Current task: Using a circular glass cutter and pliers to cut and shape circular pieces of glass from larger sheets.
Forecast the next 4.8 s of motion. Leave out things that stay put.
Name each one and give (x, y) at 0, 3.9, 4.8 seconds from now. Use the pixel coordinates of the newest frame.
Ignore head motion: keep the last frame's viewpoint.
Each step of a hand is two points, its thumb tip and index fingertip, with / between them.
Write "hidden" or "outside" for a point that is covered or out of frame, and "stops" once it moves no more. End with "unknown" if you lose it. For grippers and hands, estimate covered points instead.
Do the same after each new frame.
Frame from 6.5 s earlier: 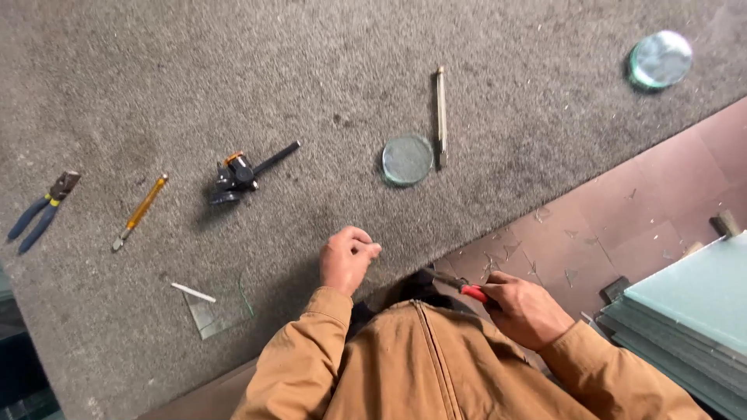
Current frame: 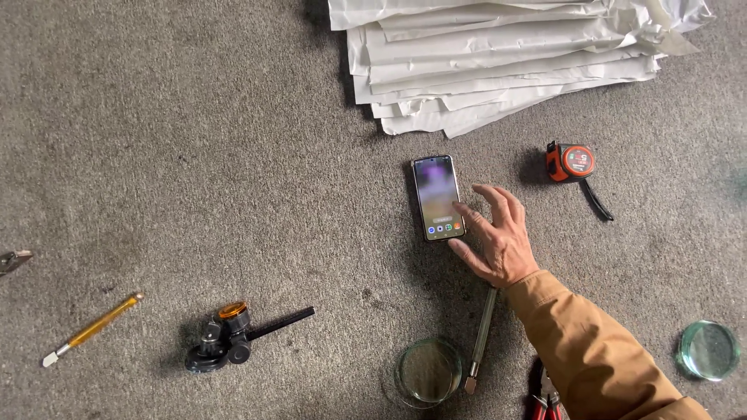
black circular glass cutter: (233, 337) (233, 337) outside
right hand: (451, 243)/(454, 206) (322, 396)/(316, 383) outside

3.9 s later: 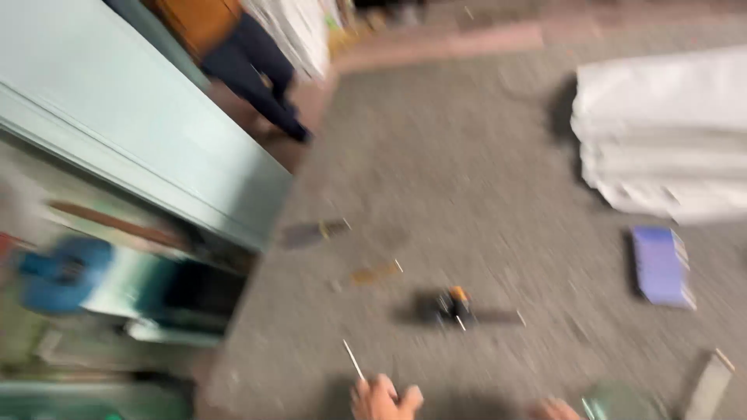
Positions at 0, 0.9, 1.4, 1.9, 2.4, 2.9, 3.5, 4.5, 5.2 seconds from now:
black circular glass cutter: (458, 307) (429, 359) outside outside (437, 410) (440, 411) (439, 409) stops
left hand: (413, 392)/(392, 399) (371, 417)/(357, 388) outside outside/(420, 411) outside/(406, 371) (424, 419)/(418, 375) outside/(413, 374) (427, 417)/(416, 369) (424, 413)/(421, 377)
right hand: (519, 397)/(514, 385) (429, 376)/(429, 373) outside outside outside (490, 418)/(496, 414) (488, 419)/(494, 414) outside/(498, 412) outside/(497, 415)

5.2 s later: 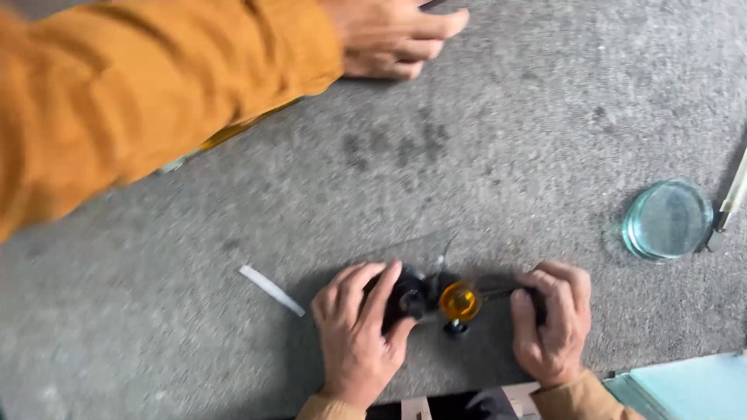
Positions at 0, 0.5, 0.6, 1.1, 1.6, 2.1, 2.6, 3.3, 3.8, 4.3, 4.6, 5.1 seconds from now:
black circular glass cutter: (453, 302) (450, 297) (452, 295) (456, 299) (458, 295) (452, 292) (442, 287) (423, 293) (420, 296) (473, 307) (451, 289) (446, 287)
left hand: (414, 312)/(398, 268) (406, 290)/(394, 267) (408, 293)/(391, 264) (437, 310)/(400, 260) (437, 319)/(401, 273) (423, 312)/(405, 267) (415, 304)/(408, 266) (414, 301)/(412, 264) (407, 302)/(404, 267) (386, 306)/(367, 254) (380, 260)/(316, 183) (388, 263)/(316, 157)
right hand: (525, 289)/(523, 277) (516, 281)/(514, 279) (516, 277)/(513, 275) (524, 280)/(522, 269) (526, 281)/(522, 264) (520, 279)/(517, 262) (521, 308)/(552, 270) (397, 327)/(421, 299) (394, 283)/(403, 278) (539, 300)/(557, 279) (557, 281)/(564, 259) (545, 283)/(544, 269)

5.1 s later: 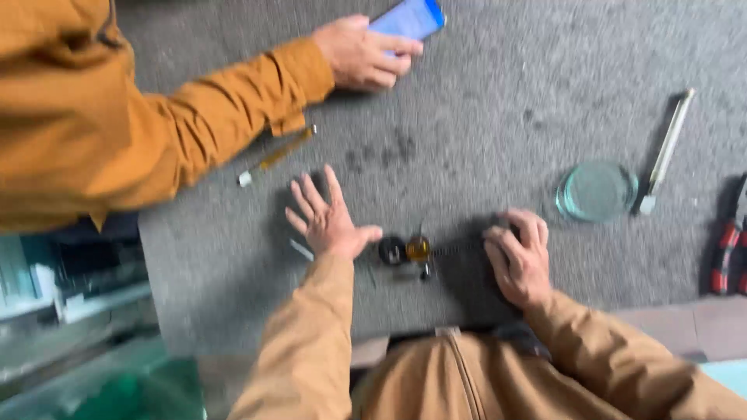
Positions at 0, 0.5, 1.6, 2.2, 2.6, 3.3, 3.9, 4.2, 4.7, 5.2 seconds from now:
black circular glass cutter: (416, 250) (422, 253) (363, 293) (377, 262) (369, 246) (406, 231) (430, 244) (425, 251) (415, 259) (412, 256)
left hand: (380, 237)/(326, 170) (380, 238)/(332, 172) (457, 338)/(435, 282) (456, 314)/(423, 267) (443, 318)/(422, 274) (392, 320)/(392, 312) (399, 305)/(393, 309) (398, 298)/(395, 298) (409, 266)/(394, 237) (411, 260)/(396, 242)
right hand: (487, 244)/(486, 234) (455, 252)/(468, 242) (371, 312)/(337, 277) (355, 280)/(332, 221) (348, 245)/(349, 171) (410, 218)/(441, 179) (444, 243)/(490, 210) (445, 247)/(484, 213) (387, 250)/(397, 226) (399, 245)/(415, 248)

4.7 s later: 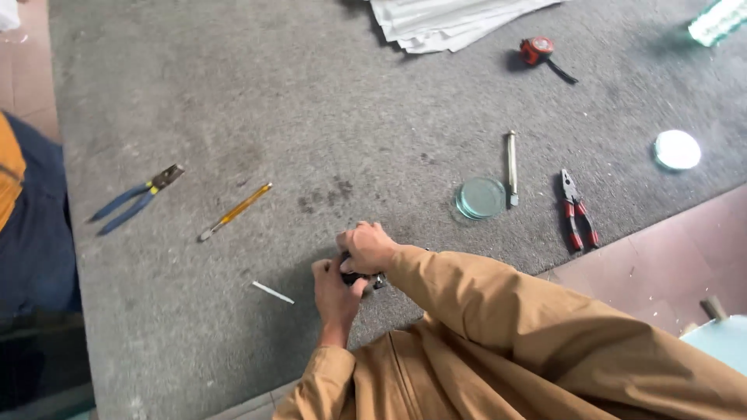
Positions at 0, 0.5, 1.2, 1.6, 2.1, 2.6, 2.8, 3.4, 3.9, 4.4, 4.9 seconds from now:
black circular glass cutter: (366, 275) (363, 264) (323, 192) (319, 197) stops
clear glass sheet offcut: hidden hidden (351, 270) (351, 270) (351, 270) (351, 270) (351, 270) (351, 270) (351, 270) (351, 270) (359, 256)
silver pen-style glass cutter: (512, 167) (512, 167) (529, 141) (381, 272) (377, 272) (396, 289) (413, 286) (403, 295) (397, 298) (394, 299) (439, 298)
left hand: (362, 280)/(346, 257) (363, 272)/(348, 260) (328, 202)/(314, 208) (284, 264)/(241, 257) (288, 281)/(246, 267) (285, 279)/(250, 267) (290, 284)/(250, 266) (293, 282)/(253, 264) (293, 281)/(253, 262) (294, 283)/(261, 268) (358, 266)/(338, 273)
right hand: (342, 272)/(347, 251) (351, 246)/(364, 247) (535, 154)/(540, 158) (394, 285)/(397, 280) (386, 290)/(390, 284) (394, 301)/(400, 317) (396, 292)/(395, 304) (385, 284)/(385, 286) (381, 280)/(386, 286) (383, 284)/(389, 293) (425, 304)/(438, 304)

